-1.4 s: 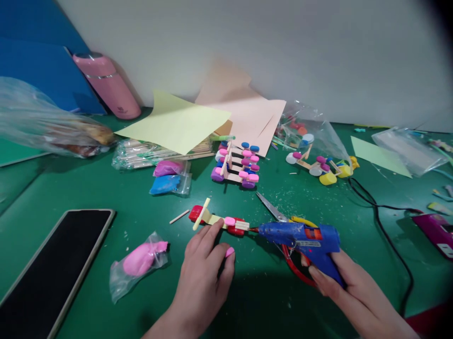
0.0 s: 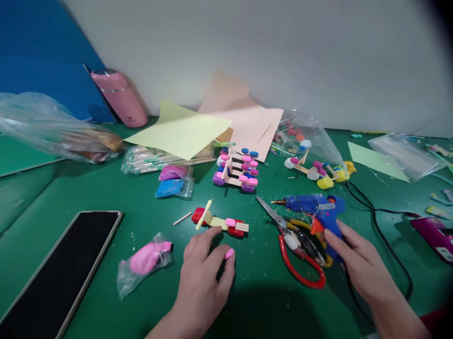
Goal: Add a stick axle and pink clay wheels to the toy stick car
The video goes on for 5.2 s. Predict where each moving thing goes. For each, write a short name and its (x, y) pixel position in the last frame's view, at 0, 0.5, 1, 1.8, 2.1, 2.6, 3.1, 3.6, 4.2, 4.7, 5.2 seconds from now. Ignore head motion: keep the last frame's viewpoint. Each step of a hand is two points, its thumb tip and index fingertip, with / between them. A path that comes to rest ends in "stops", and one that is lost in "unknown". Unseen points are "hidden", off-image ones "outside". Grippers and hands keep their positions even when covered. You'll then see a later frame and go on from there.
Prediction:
small pink clay piece: (229, 253) (259, 262) (247, 252) (246, 225) (241, 226) stops
left hand: (227, 253)/(233, 253) (266, 261)/(268, 277) (256, 251)/(260, 262) (249, 265)/(255, 270) (246, 267)/(255, 262) (244, 265)/(252, 259) (243, 263)/(252, 245) (242, 260)/(250, 237) (241, 259)/(250, 237) (234, 256)/(240, 258) (229, 255)/(236, 254)
right hand: (322, 231)/(315, 222) (321, 216)/(322, 209) (255, 263)/(248, 247) (249, 231)/(243, 222) (246, 231)/(240, 222) (245, 231)/(239, 222) (246, 230)/(240, 223) (246, 230)/(240, 222) (246, 230)/(241, 223) (246, 233)/(242, 220) (251, 234)/(243, 224)

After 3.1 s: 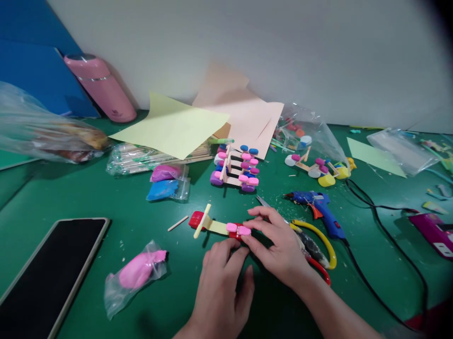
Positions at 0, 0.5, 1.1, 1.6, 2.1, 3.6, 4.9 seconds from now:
left hand: (246, 271)/(254, 250) (244, 267)/(252, 242) (244, 266)/(252, 242) (236, 264)/(242, 266) (231, 263)/(238, 261) stops

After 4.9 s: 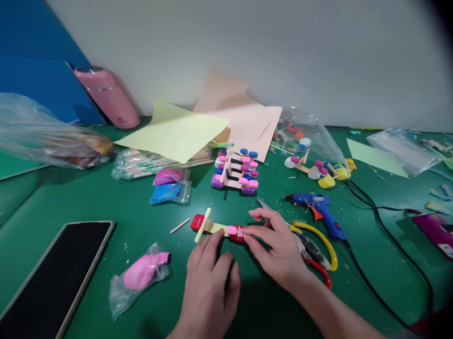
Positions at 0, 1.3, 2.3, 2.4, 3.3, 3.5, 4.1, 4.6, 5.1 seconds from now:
right hand: (251, 237)/(243, 232) (254, 229)/(248, 220) (247, 231)/(245, 213) (248, 231)/(245, 213) (255, 227)/(251, 211) (261, 228)/(256, 215) (249, 240)/(243, 227) (249, 235)/(241, 230) (253, 244)/(249, 225)

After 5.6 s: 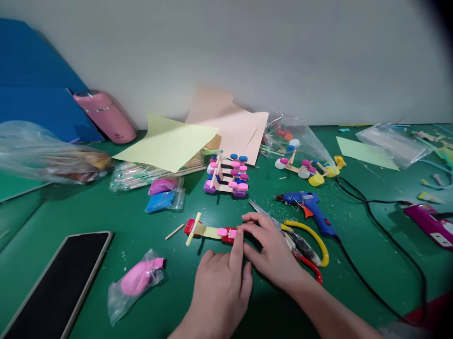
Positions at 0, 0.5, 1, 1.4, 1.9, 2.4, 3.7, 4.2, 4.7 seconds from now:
left hand: (244, 263)/(245, 234) (234, 266)/(238, 234) (236, 263)/(242, 236) (234, 262)/(238, 230) (234, 261)/(240, 233) (234, 262)/(240, 236) (234, 266)/(241, 238) (232, 264)/(234, 237) (221, 263)/(221, 245)

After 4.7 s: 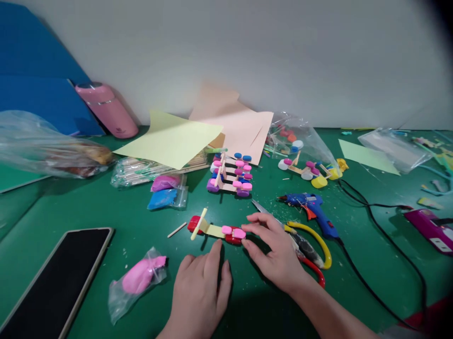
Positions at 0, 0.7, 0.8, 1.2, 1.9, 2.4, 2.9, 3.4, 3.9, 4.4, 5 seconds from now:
left hand: (225, 262)/(225, 244) (223, 260)/(223, 238) stops
right hand: (248, 242)/(242, 228) (245, 239)/(238, 229) (244, 239)/(238, 229) (244, 239)/(237, 226) (247, 251)/(237, 232) (251, 244)/(247, 218) (247, 244)/(239, 226) (244, 241)/(237, 223) (240, 242)/(234, 228) (253, 244)/(244, 233) (253, 257)/(244, 239)

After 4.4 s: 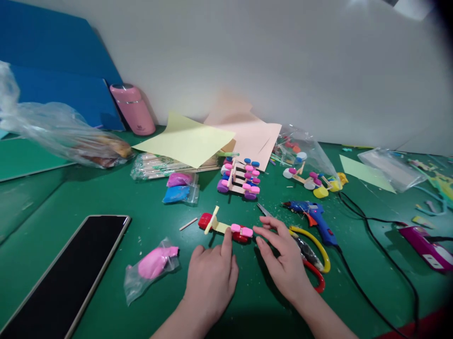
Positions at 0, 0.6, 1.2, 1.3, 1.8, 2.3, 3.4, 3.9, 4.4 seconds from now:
left hand: (230, 256)/(231, 232) (230, 255)/(232, 231) (230, 254)/(231, 231) (230, 254)/(231, 232) (230, 256)/(231, 232) (230, 256)/(231, 232) (234, 260)/(238, 260) unknown
right hand: (261, 241)/(252, 230) (260, 253)/(252, 236) (248, 235)/(242, 226) (248, 235)/(242, 226) (255, 244)/(245, 230) (259, 247)/(249, 232) (245, 236)/(246, 207) (268, 236)/(268, 214) (261, 249)/(257, 234)

